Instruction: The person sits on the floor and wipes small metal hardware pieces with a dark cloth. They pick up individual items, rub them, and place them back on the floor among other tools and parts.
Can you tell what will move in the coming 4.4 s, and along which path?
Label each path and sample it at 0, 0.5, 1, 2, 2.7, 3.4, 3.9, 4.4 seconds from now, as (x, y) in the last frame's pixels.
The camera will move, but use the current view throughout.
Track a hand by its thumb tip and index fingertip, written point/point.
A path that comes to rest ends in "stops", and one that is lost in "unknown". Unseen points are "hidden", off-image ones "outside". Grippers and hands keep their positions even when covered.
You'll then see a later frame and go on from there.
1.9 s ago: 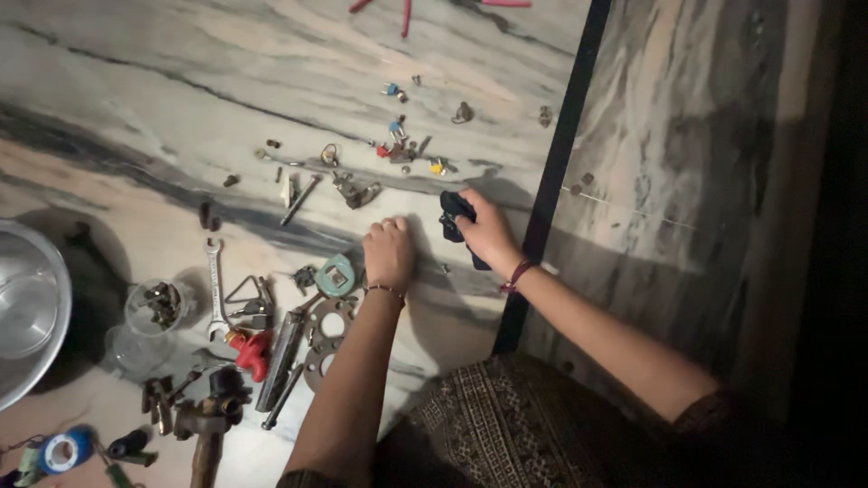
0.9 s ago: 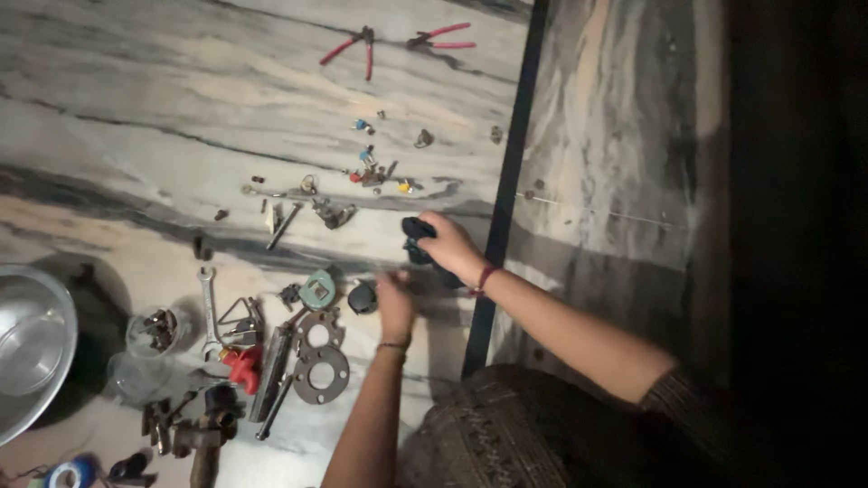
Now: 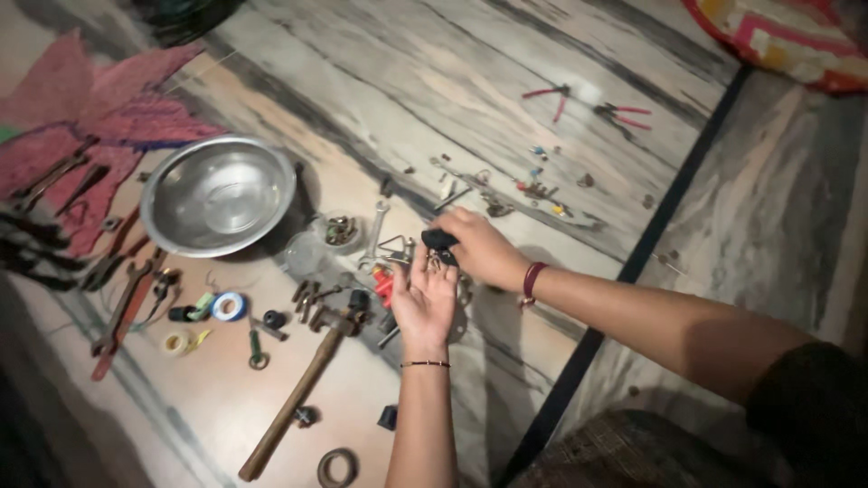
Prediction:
dark cloth: (439, 241) (387, 241) (367, 302) (391, 244) (390, 258) (366, 291) (374, 290) (376, 279)
bunch of small metal screws: (437, 263) (358, 282) (358, 286) (358, 296) (368, 291) hidden hidden (380, 302)
left hand: (393, 257)/(428, 231) (336, 265)/(350, 234) (339, 269)/(356, 238) (345, 272)/(349, 228) (328, 263)/(349, 225) (338, 268)/(355, 235) (331, 268)/(346, 234) (351, 266)/(363, 246)
right hand: (455, 244)/(433, 229) (390, 249)/(381, 224) (386, 301)/(357, 287) (395, 249)/(383, 232) (395, 260)/(382, 244) (378, 295)/(359, 274) (381, 290)/(361, 282) (378, 285)/(363, 268)

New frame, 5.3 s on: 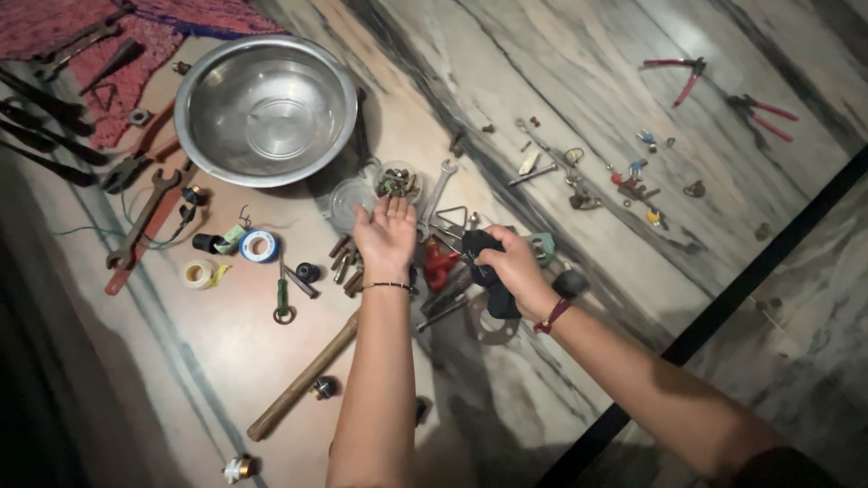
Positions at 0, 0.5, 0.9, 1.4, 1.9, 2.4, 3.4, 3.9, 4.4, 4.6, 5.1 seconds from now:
dark cloth: (483, 255) (548, 232) (635, 265) (682, 313) (697, 306) (693, 320) (676, 331) (677, 357) (704, 350) (729, 336) (688, 264)
left hand: (356, 205)/(388, 192) (489, 207)/(514, 198) (597, 246)/(615, 233) (679, 326)/(678, 292) (687, 335)/(687, 294) (686, 375)/(690, 338) (649, 430)/(675, 421) (617, 371)/(615, 349) (633, 339)/(633, 327) (653, 318)/(655, 316) (628, 276)/(630, 265)
right hand: (478, 259)/(474, 246) (540, 248)/(548, 218) (624, 277)/(632, 248) (677, 326)/(685, 299) (699, 316)/(706, 298) (698, 327)/(694, 313) (686, 344)/(679, 326) (680, 373)/(680, 355) (700, 355)/(718, 347) (738, 336)/(757, 333) (693, 259)/(721, 248)

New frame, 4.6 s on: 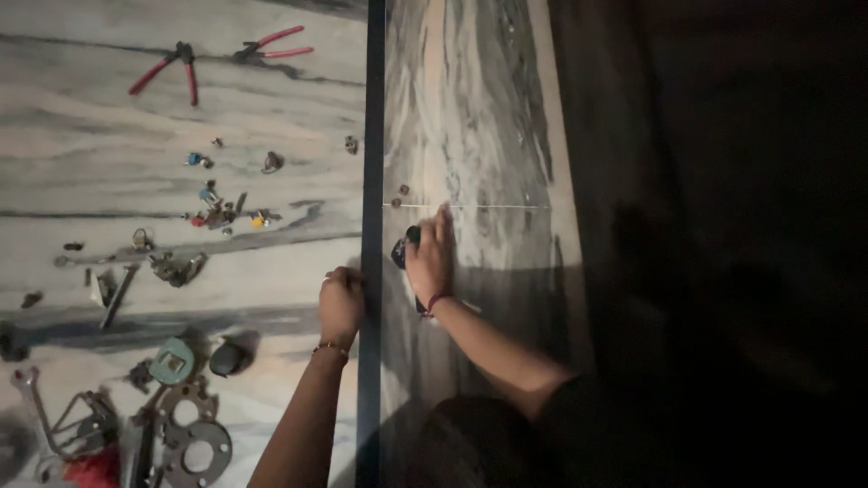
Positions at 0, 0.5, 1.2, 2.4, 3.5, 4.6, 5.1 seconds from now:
dark cloth: (407, 245) (331, 218) (325, 238) (66, 452) outside outside outside
left hand: (353, 281)/(356, 277) (302, 270)/(300, 255) (257, 307)/(258, 305) (59, 436)/(75, 406) outside outside outside
right hand: (411, 240)/(421, 224) (331, 211)/(342, 181) (320, 221)/(332, 214) (92, 454)/(52, 439) outside outside outside

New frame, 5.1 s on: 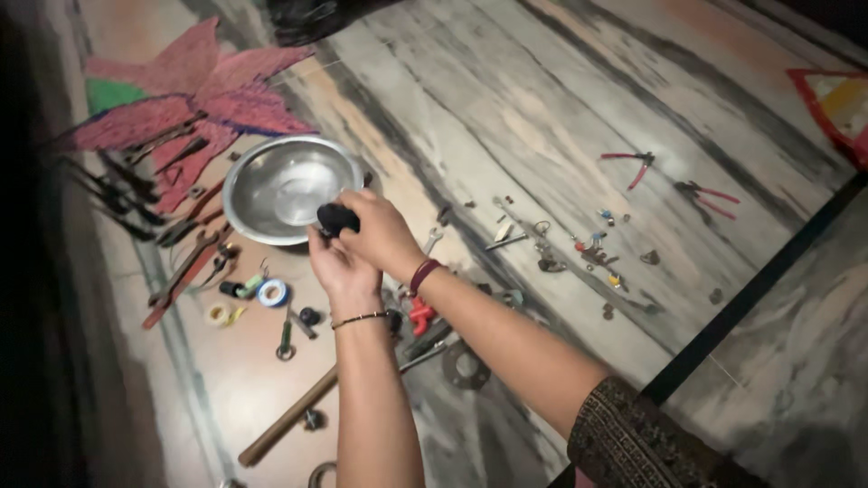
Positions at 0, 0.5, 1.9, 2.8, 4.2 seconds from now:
dark cloth: (338, 220) (324, 249) (316, 198) (389, 155) (426, 82)
left hand: (311, 227)/(331, 209) (304, 230)/(323, 226) (285, 182)/(307, 170) (369, 111)/(396, 92) (397, 57)/(428, 58)
right hand: (342, 232)/(337, 203) (332, 265)/(326, 239) (335, 216)/(323, 189) (414, 159)/(386, 140) (433, 95)/(425, 81)

